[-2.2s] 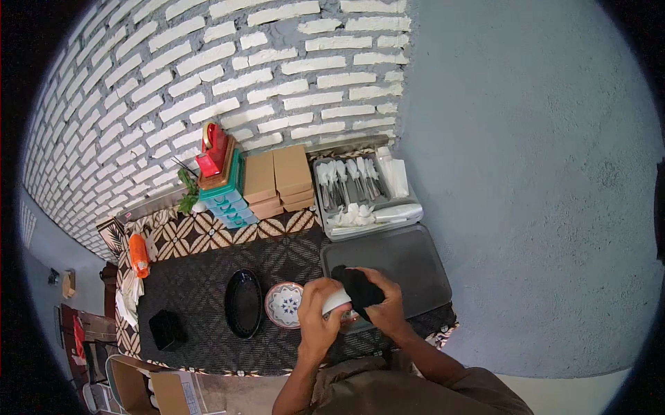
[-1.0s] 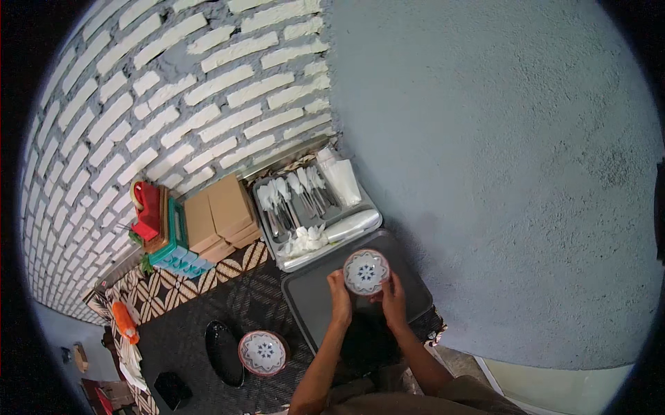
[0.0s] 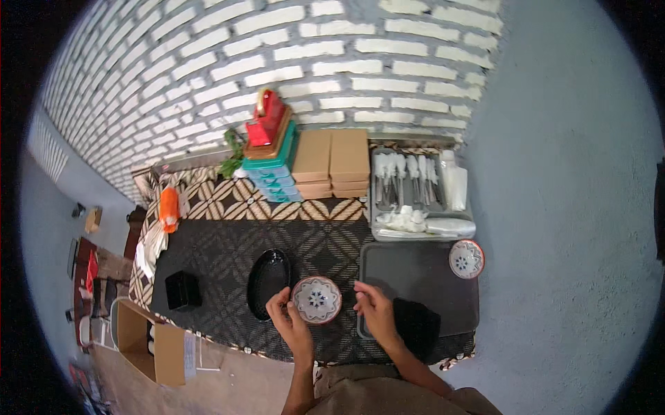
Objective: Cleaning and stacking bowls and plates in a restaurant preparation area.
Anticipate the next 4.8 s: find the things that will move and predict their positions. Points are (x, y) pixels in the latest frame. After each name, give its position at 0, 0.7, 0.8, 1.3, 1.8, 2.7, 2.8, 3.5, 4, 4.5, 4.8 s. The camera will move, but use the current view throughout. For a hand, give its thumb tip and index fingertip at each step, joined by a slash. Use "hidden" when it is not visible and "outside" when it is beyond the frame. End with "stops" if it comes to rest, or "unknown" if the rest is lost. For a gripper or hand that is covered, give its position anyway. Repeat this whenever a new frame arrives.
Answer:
patterned white bowl with orange rim: (317, 300) (325, 302) (337, 300) (365, 311) (375, 334) (345, 293) (341, 297) (354, 326) (357, 314) (376, 313) (394, 286)
black cloth: (416, 326) (416, 326) (416, 326) (422, 316) (386, 356) (414, 269) (389, 274) (378, 326) (386, 309) (401, 309) (408, 294)
left hand: (294, 304)/(292, 294) (294, 308)/(298, 289) (303, 304)/(320, 284) (332, 303)/(363, 293) (368, 342)/(377, 306) (314, 287)/(340, 273) (309, 290)/(338, 275) (348, 318)/(343, 306) (350, 312)/(352, 297) (377, 314)/(379, 298) (368, 309)/(371, 284)
right hand: (361, 294)/(359, 282) (353, 307)/(355, 290) (368, 313)/(374, 295) (411, 331)/(424, 318) (362, 330)/(356, 315) (383, 297)/(396, 281) (383, 306)/(392, 288) (372, 321)/(375, 287) (383, 306)/(392, 283) (392, 308)/(398, 285) (399, 291)/(400, 284)

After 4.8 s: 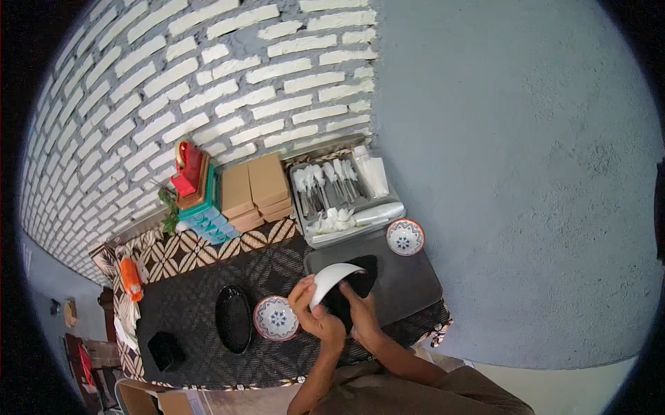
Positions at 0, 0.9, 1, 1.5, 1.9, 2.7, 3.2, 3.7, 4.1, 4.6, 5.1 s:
patterned white bowl with orange rim: (334, 281) (404, 239) stops
patterned white bowl with orange rim: (276, 317) (276, 317) (276, 317) (276, 317) (276, 317) (292, 310) (325, 313) (337, 325) (328, 307) (312, 315) (325, 318)
black cloth: (353, 285) (381, 316) (381, 316) (381, 316) (381, 316) (381, 316) (376, 316) (356, 352) (342, 330) (338, 270) (344, 297)
left hand: (310, 306)/(310, 284) (383, 244)/(382, 237) (383, 246)/(381, 238) (375, 252)/(373, 242) (266, 328)/(262, 320) (268, 326)/(269, 306) (299, 312)/(320, 296) (342, 334)/(330, 299) (306, 296)/(321, 283) (279, 312)/(303, 294) (293, 322)/(304, 304)
right hand: (345, 285)/(348, 280) (417, 250)/(421, 246) (418, 249)/(423, 243) (418, 249)/(426, 240) (313, 304)/(308, 290) (323, 312)/(320, 291) (382, 317)/(395, 297) (333, 327)/(327, 312) (327, 322)/(325, 303) (342, 293)/(340, 275) (339, 308)/(337, 281)

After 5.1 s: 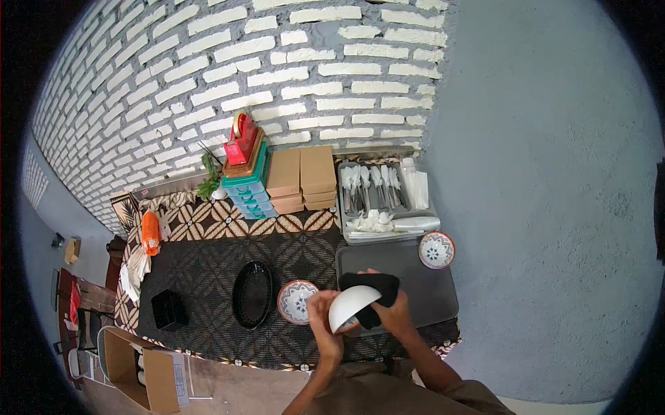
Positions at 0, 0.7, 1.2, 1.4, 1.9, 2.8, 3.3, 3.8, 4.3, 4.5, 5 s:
patterned white bowl with orange rim: (352, 308) (347, 286) (346, 283) (353, 293) (353, 267) (437, 251) stops
patterned white bowl with orange rim: (297, 302) (297, 302) (297, 302) (297, 302) (297, 302) (297, 302) (297, 302) (311, 298) (320, 297) (345, 291) (360, 305)
black cloth: (372, 294) (376, 287) (377, 280) (374, 290) (376, 315) (406, 313) (406, 313) (406, 313) (406, 313) (406, 313) (404, 292)
left hand: (322, 305)/(334, 292) (314, 310)/(318, 285) (326, 300)/(324, 276) (356, 295)/(355, 280) (323, 268)/(332, 259) (415, 260)/(414, 249) (289, 292)/(294, 289) (298, 318)/(289, 308) (295, 315)/(292, 294) (314, 299)/(330, 282) (328, 300)/(355, 290)
right hand: (365, 303)/(368, 277) (366, 285)/(374, 264) (366, 278)/(373, 261) (368, 289)/(372, 266) (374, 307)/(382, 296) (426, 274)/(456, 262) (375, 286)/(373, 281) (327, 305)/(329, 283) (340, 299)/(341, 282) (368, 305)/(382, 284) (396, 317)/(406, 303)

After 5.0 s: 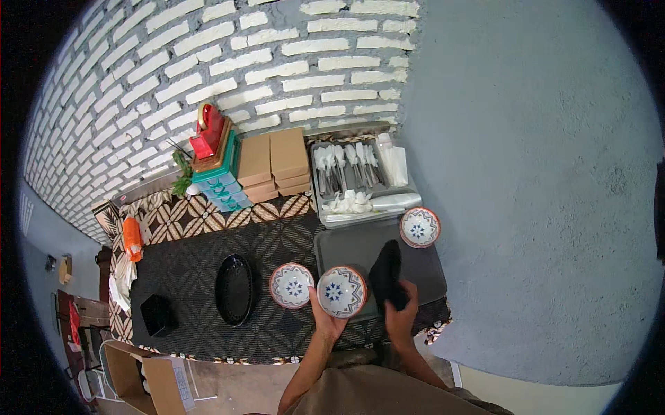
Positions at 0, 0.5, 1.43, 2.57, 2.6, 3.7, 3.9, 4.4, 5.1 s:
patterned white bowl with orange rim: (342, 292) (339, 301) (313, 299) (330, 305) (334, 304) (343, 279) (345, 280) (359, 272) (383, 243)
black cloth: (388, 275) (352, 328) (328, 267) (347, 279) (348, 276) (366, 260) (370, 264) (379, 264) (377, 301)
left hand: (308, 289)/(336, 276) (337, 309)/(339, 277) (279, 290)/(309, 275) (307, 293)/(321, 282) (312, 296)/(320, 283) (332, 303)/(326, 274) (336, 286)/(331, 266) (349, 272)/(349, 255) (347, 236)/(356, 234)
right hand: (382, 301)/(391, 286) (338, 300)/(335, 289) (338, 300)/(341, 272) (341, 296)/(346, 264) (340, 293)/(347, 264) (357, 274)/(370, 267) (358, 268)/(363, 260) (370, 264)/(375, 259) (373, 280)/(401, 258)

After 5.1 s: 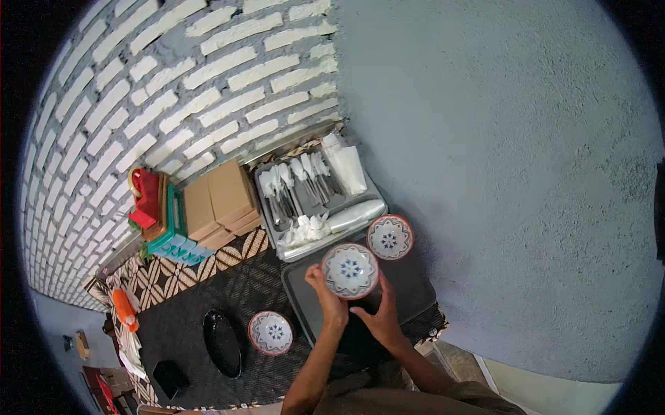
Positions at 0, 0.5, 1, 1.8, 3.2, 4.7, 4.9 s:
patterned white bowl with orange rim: (350, 271) (391, 239) stops
patterned white bowl with orange rim: (270, 333) (270, 333) (270, 333) (274, 335) (310, 351) (308, 343) (297, 340)
black cloth: (361, 334) (361, 334) (361, 334) (361, 334) (330, 322) (314, 315) (312, 311)
left hand: (312, 270)/(322, 262) (368, 254)/(363, 239) (279, 320)/(280, 309) (253, 354)/(247, 337) (296, 356)/(296, 326) (273, 337)/(296, 316) (268, 352)/(273, 334)
right hand: (352, 308)/(377, 276) (386, 268)/(418, 245) (338, 298)/(335, 288) (299, 335)/(294, 312) (322, 352)/(316, 334) (313, 329)/(313, 312) (312, 326)/(316, 306)

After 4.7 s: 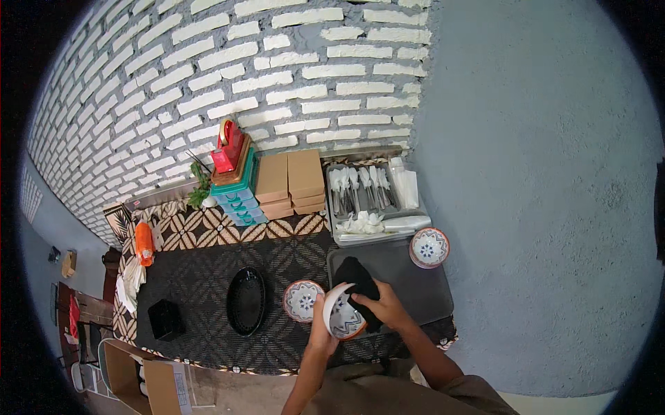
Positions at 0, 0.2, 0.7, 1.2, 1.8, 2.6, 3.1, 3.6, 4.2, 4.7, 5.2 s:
patterned white bowl with orange rim: (344, 310) (338, 302) (349, 289) (354, 284) (359, 272) (431, 249) stops
patterned white bowl with orange rim: (303, 301) (303, 301) (303, 301) (303, 301) (303, 301) (303, 301) (303, 301) (306, 302) (319, 301) (336, 306) (333, 318)
black cloth: (359, 285) (360, 279) (367, 276) (365, 272) (372, 308) (391, 312) (391, 312) (391, 312) (391, 312) (385, 310) (351, 294)
left hand: (316, 295)/(340, 286) (308, 305)/(316, 293) (333, 306)/(324, 287) (351, 304)/(339, 285) (340, 272)/(341, 262) (407, 253)/(407, 242) (380, 264)/(378, 252) (299, 315)/(284, 303) (291, 306)/(295, 290) (310, 305)/(331, 291) (334, 326)/(328, 299)
right hand: (353, 299)/(354, 287) (354, 294)/(360, 280) (363, 284)/(370, 281) (359, 282)/(360, 276) (362, 299)/(367, 290) (416, 273)/(453, 258) (415, 271)/(430, 257) (322, 306)/(326, 282) (340, 306)/(339, 285) (395, 309)/(407, 298) (342, 329)/(337, 315)

